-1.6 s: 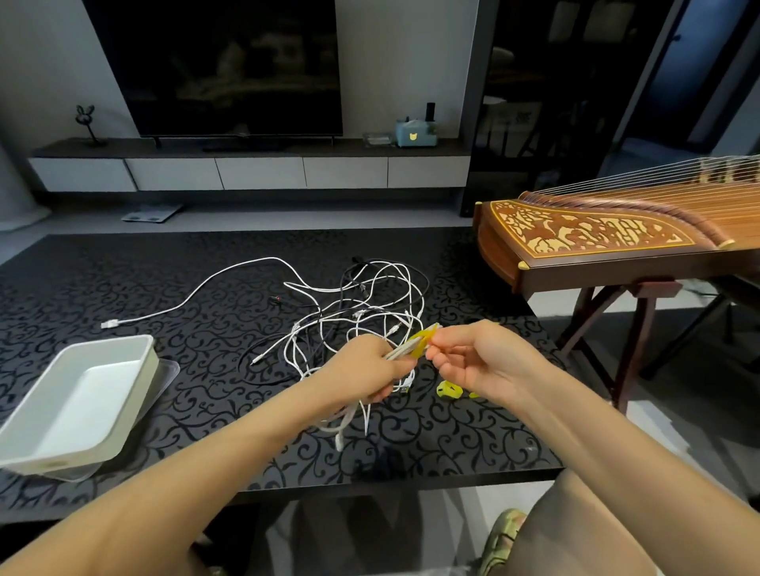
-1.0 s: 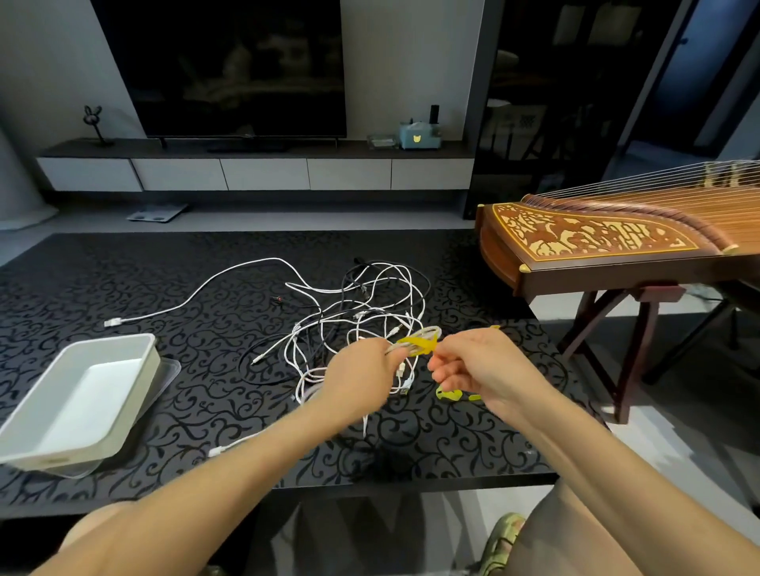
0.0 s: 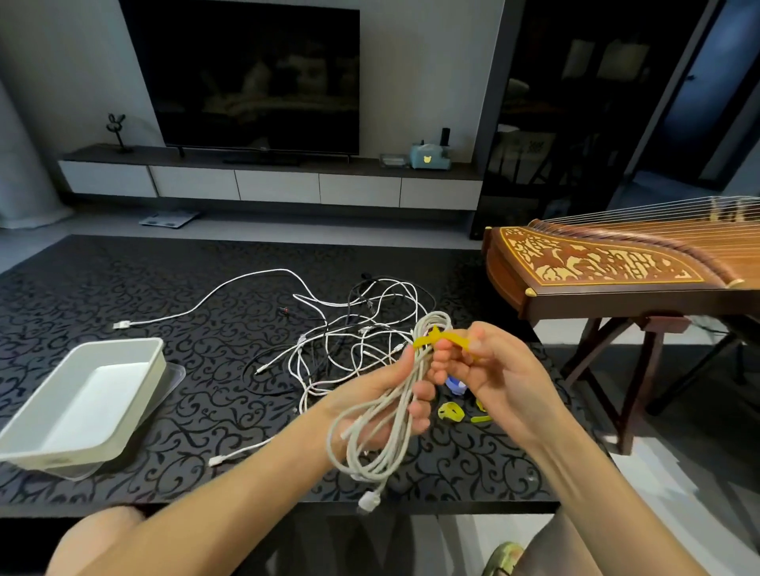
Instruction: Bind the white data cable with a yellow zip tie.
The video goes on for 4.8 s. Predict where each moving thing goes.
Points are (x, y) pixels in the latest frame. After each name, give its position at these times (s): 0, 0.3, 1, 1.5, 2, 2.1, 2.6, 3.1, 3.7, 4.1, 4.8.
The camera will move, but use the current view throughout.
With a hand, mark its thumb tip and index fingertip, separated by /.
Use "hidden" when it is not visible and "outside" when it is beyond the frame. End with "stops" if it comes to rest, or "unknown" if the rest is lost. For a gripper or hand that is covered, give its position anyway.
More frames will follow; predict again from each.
coiled white data cable: (394, 410) (398, 411) (382, 360) (384, 359) (399, 380) (396, 386) (410, 350) (402, 358) (428, 343) (424, 368) (435, 346)
yellow velcro cable tie: (439, 337) (440, 344) (432, 341) (437, 355) (424, 331) (428, 334) (429, 327) (423, 340) (438, 334) (453, 337) (454, 346)
left hand: (435, 360)/(459, 393) (434, 356)/(449, 384) (379, 405)/(393, 378) (374, 390)/(395, 364) (433, 349)/(437, 358) (439, 345)/(439, 362) (409, 349)/(417, 346) (424, 343)/(415, 333) (429, 320)/(427, 335) (448, 323)/(454, 363) (453, 331)/(441, 362)
right hand: (455, 345)/(463, 355) (469, 344)/(476, 352) (456, 346)/(450, 352) (433, 357)/(425, 367) (436, 343)/(430, 353) (440, 348)/(437, 360) (444, 325)/(451, 345) (428, 346)/(419, 360) (445, 340)/(434, 352) (459, 334)/(447, 345) (466, 356)/(458, 356)

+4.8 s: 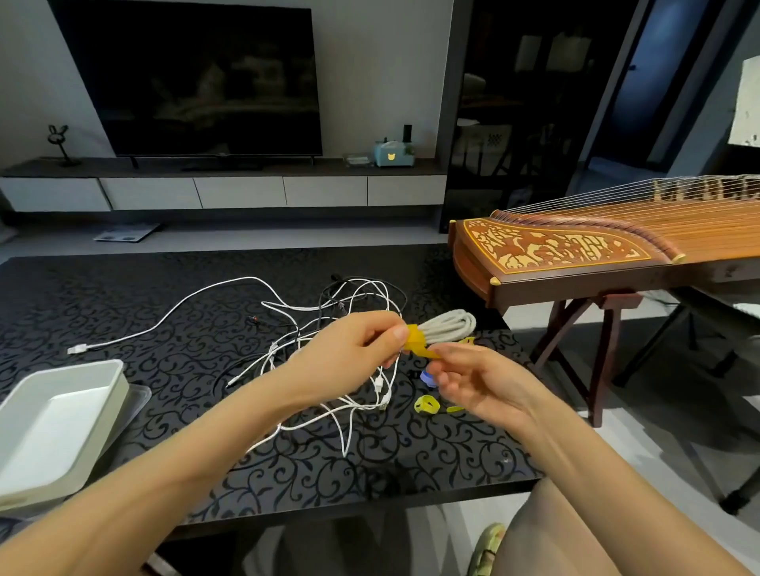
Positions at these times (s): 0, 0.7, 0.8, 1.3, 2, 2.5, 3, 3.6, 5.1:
coiled white data cable: (398, 342) (359, 442) (350, 452) (390, 368) (373, 391) (385, 395) (381, 385) (366, 372) (451, 347)
yellow velcro cable tie: (417, 341) (402, 411) (396, 423) (435, 395) (392, 425) (395, 420) (390, 408) (362, 395) hidden
yellow velcro cable tie: hidden hidden (458, 345) (458, 345) (458, 345) (458, 345) (458, 345) (457, 343) (477, 378)
left hand: (414, 326)/(405, 357) (387, 403)/(398, 424) (388, 423)/(392, 438) (348, 398)/(361, 426) (368, 349)/(383, 370) (388, 411)/(393, 373) (380, 320)/(392, 352) (400, 353)/(388, 351) (464, 360)/(457, 350)
right hand: (431, 349)/(422, 350) (413, 387)/(380, 371) (420, 399)/(379, 389) (418, 392)/(410, 388) (380, 428)/(380, 431) (389, 409)/(387, 421) (429, 391)/(418, 400) (459, 349)/(469, 356) (474, 362)/(483, 369)

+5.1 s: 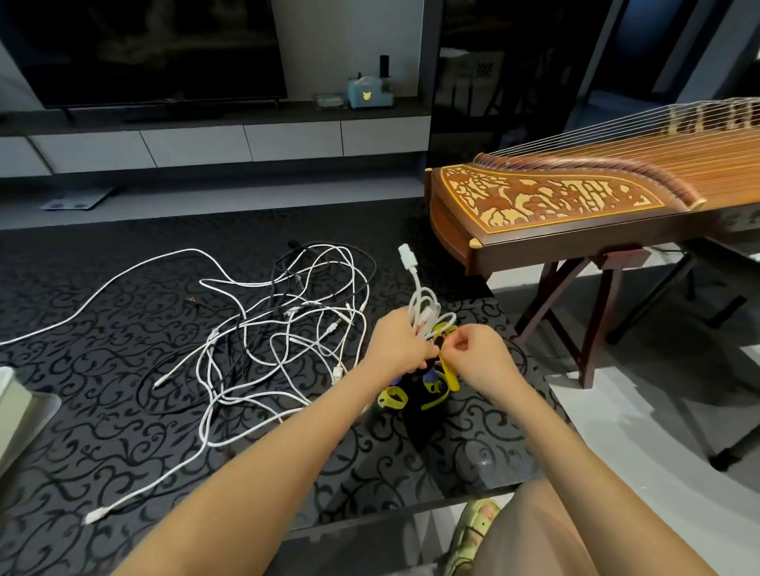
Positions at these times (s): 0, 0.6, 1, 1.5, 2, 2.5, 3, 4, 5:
coiled white data cable: (418, 333) (423, 348) (398, 324) (408, 328) (400, 327) (383, 340) (381, 340) (354, 355) (208, 407)
yellow velcro cable tie: hidden (386, 368) hidden hidden hidden (378, 375) (385, 374) (351, 379) (204, 449)
yellow velcro cable tie: (449, 371) (455, 348) (465, 364) (458, 360) (531, 296) (470, 337) (455, 341) (483, 337) (340, 340)
left hand: (434, 348)/(424, 337) (429, 341)/(433, 330) (417, 336)/(403, 329) (429, 346)/(421, 335) (414, 346)/(401, 332) (426, 303)/(406, 308) (416, 290)/(399, 299) (404, 310)/(395, 324) (238, 400)/(254, 360)
right hand: (446, 350)/(456, 359) (468, 357)/(474, 368) (463, 362)/(462, 372) (458, 353)/(452, 362) (530, 304)/(541, 315) (470, 340)/(468, 346) (456, 347)/(443, 345) (482, 342)/(485, 355) (347, 331)/(344, 347)

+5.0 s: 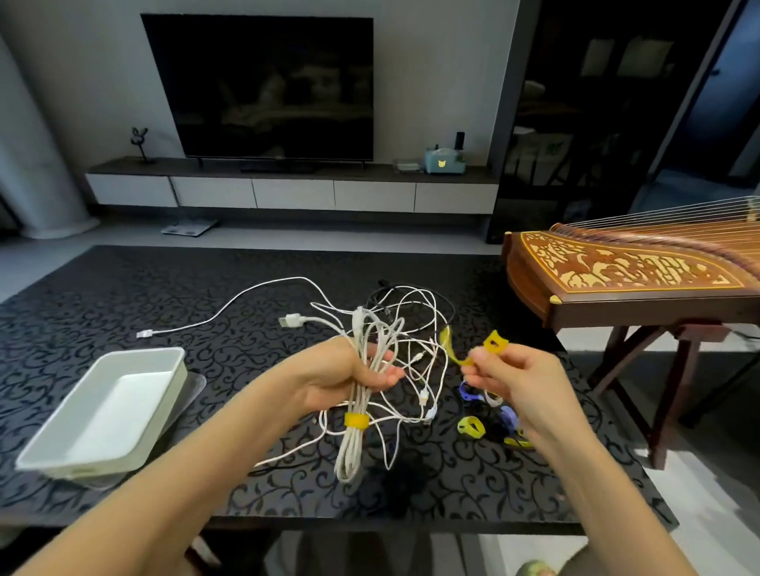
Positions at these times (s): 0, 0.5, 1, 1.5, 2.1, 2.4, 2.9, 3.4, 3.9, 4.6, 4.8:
coiled white data cable: (361, 390) (369, 405) (374, 397) (391, 392) (412, 402) (404, 392) (400, 385) (418, 374) (414, 373) (459, 383) (458, 383)
yellow velcro cable tie: (356, 420) (350, 430) (347, 427) (355, 425) (370, 431) (369, 420) (372, 413) hidden hidden hidden hidden
yellow velcro cable tie: (465, 354) (422, 417) (403, 400) (405, 402) (420, 421) (418, 405) (423, 393) (431, 379) (455, 365) (486, 366) (486, 369)
left hand: (382, 389)/(397, 360) (406, 372)/(388, 402) (391, 373)/(407, 408) (402, 360)/(403, 379) (431, 371)/(430, 393) (422, 359)/(422, 379) (421, 348)/(427, 359) (419, 346)/(422, 365) (449, 344)/(438, 347) (473, 353)/(483, 350) (475, 356)/(490, 349)
right hand: (472, 348)/(467, 360) (431, 431)/(428, 441) (418, 419)/(421, 427) (423, 424)/(423, 416) (454, 346)/(461, 371) (473, 376)/(469, 381) (440, 420)/(428, 411) (465, 385)/(456, 379) (457, 362)/(461, 367) (479, 347)/(474, 324) (477, 353)/(486, 348)

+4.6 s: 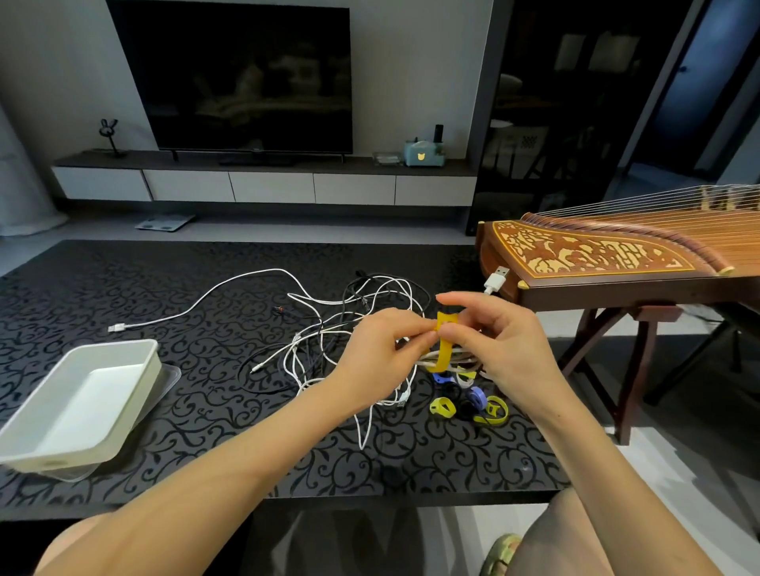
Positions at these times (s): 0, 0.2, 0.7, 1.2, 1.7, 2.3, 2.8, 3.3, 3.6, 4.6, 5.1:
coiled white data cable: (422, 360) (420, 360) (412, 365) (413, 370) (412, 375) (403, 359) (404, 358) (406, 356) (405, 361) (385, 367) (399, 389)
yellow velcro cable tie: (445, 342) (445, 345) (438, 350) (436, 358) (426, 363) (431, 352) (426, 355) (420, 344) (418, 354) (427, 369) (434, 366)
left hand: (434, 331)/(445, 329) (436, 333)/(451, 327) (431, 338)/(445, 337) (432, 339)/(436, 348) (430, 340)/(438, 346) (422, 355)/(434, 347) (419, 361)/(403, 350) (412, 352)/(406, 362) (409, 357)/(394, 383) (409, 362)/(408, 339) (417, 368)/(423, 395)
right hand: (438, 324)/(432, 302) (436, 330)/(444, 325) (443, 326)/(432, 322) (436, 334)/(426, 332) (428, 340)/(422, 334) (444, 324)/(447, 337) (436, 328)/(435, 328) (447, 357)/(427, 342) (450, 353)/(433, 348) (415, 370)/(410, 383) (435, 374)/(439, 372)

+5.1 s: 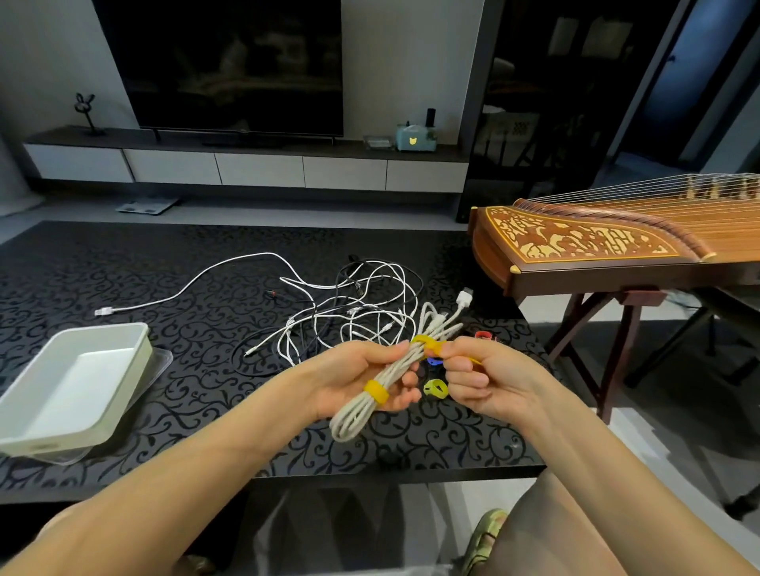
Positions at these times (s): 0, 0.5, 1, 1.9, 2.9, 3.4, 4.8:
coiled white data cable: (398, 368) (403, 370) (423, 356) (435, 332) (435, 316) (435, 315) (454, 412)
yellow velcro cable tie: (376, 392) (394, 390) (413, 389) hidden hidden hidden (384, 407)
yellow velcro cable tie: (432, 346) (429, 357) (442, 326) (440, 319) (448, 327) (450, 321) (470, 401)
left hand: (415, 348)/(422, 374) (412, 361)/(407, 364) (446, 354)/(448, 366) (420, 339)/(427, 341) (440, 316)/(437, 314) (437, 310)/(431, 320) (474, 393)/(453, 430)
right hand: (433, 354)/(437, 351) (435, 355)/(443, 352) (456, 344)/(455, 348) (448, 326)/(461, 328) (454, 333)/(453, 355) (456, 325)/(453, 349) (465, 357)/(448, 358)

